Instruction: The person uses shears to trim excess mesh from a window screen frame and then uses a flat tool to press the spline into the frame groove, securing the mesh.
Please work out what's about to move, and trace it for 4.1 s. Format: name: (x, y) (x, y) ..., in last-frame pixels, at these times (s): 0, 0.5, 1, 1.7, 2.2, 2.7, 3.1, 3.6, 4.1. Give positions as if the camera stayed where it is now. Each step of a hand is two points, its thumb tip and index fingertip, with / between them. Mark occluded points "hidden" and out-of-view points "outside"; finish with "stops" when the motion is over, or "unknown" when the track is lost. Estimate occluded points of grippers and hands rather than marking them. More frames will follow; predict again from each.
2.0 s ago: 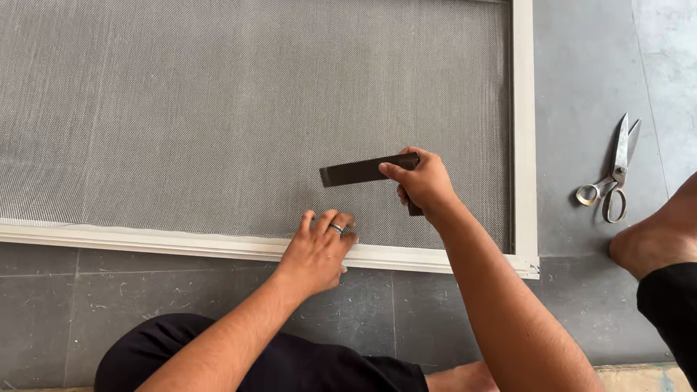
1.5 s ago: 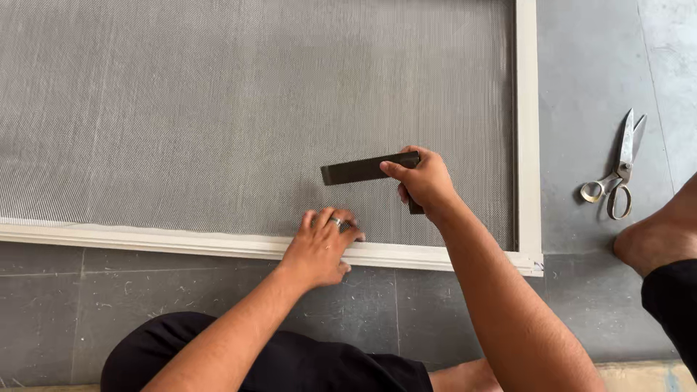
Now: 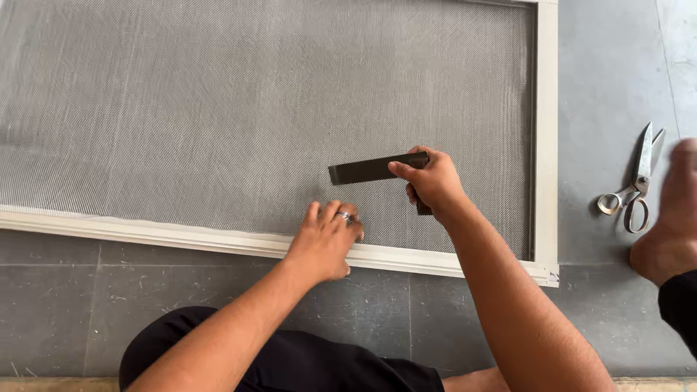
dark L-shaped flat metal tool: (381, 169) (362, 165) (356, 171) (350, 206) (321, 222) (344, 207) (307, 221) (311, 196) (305, 198)
left hand: (344, 268)/(353, 239) (370, 274)/(367, 240) (329, 261)/(326, 247) (302, 249)/(286, 221) (284, 223)/(259, 197) (271, 210)/(246, 187) (264, 210)/(247, 184) (238, 200)/(208, 183) (242, 203)/(213, 182)
right hand: (389, 167)/(400, 169) (371, 162)/(383, 163) (369, 167)/(380, 170) (354, 197)/(365, 193) (327, 215)/(340, 206) (349, 197)/(358, 193) (315, 206)/(326, 198) (316, 187)/(326, 184) (300, 198)/(311, 191)

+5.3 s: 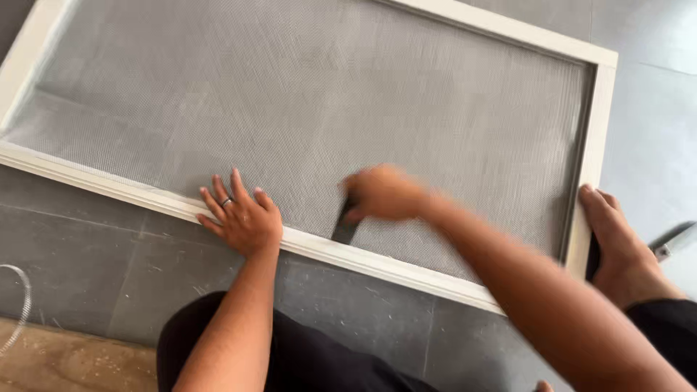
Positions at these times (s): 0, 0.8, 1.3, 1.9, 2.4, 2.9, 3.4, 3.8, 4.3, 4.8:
dark L-shaped flat metal tool: (350, 211) (412, 203) (459, 174) (454, 193) (456, 186) (458, 188) (445, 187) (440, 189) (409, 193) (346, 225)
left hand: (263, 193)/(237, 173) (285, 208)/(265, 188) (354, 294)/(359, 256) (354, 318)/(356, 276) (365, 303)/(374, 272) (378, 294)/(392, 267) (362, 287)/(371, 254) (373, 291)/(381, 253) (364, 296)/(364, 259) (292, 259)/(291, 252)
right hand: (358, 211)/(365, 204) (415, 202)/(418, 192) (474, 172)/(485, 175) (469, 190)/(478, 193) (471, 188)/(482, 191) (474, 189)/(481, 191) (460, 185)/(468, 188) (454, 188)/(462, 190) (423, 195)/(429, 194) (354, 216)/(363, 212)

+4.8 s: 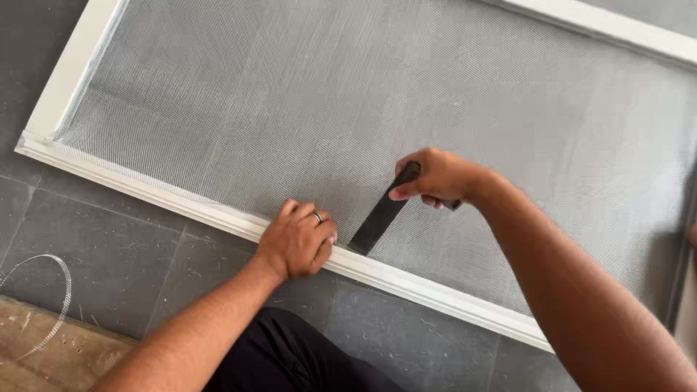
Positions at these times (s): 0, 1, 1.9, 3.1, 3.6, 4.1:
dark L-shaped flat metal tool: (388, 207) (340, 233) (364, 228) (360, 214) (300, 243) (306, 226)
left hand: (331, 240)/(330, 233) (290, 210)/(277, 184) (283, 210)/(269, 186) (270, 215)/(252, 188) (263, 228)/(249, 200) (232, 245)/(198, 225)
right hand: (397, 198)/(406, 194) (338, 232)/(347, 217) (363, 226)/(374, 216) (365, 203)/(371, 200) (313, 232)/(322, 215) (309, 216)/(321, 209)

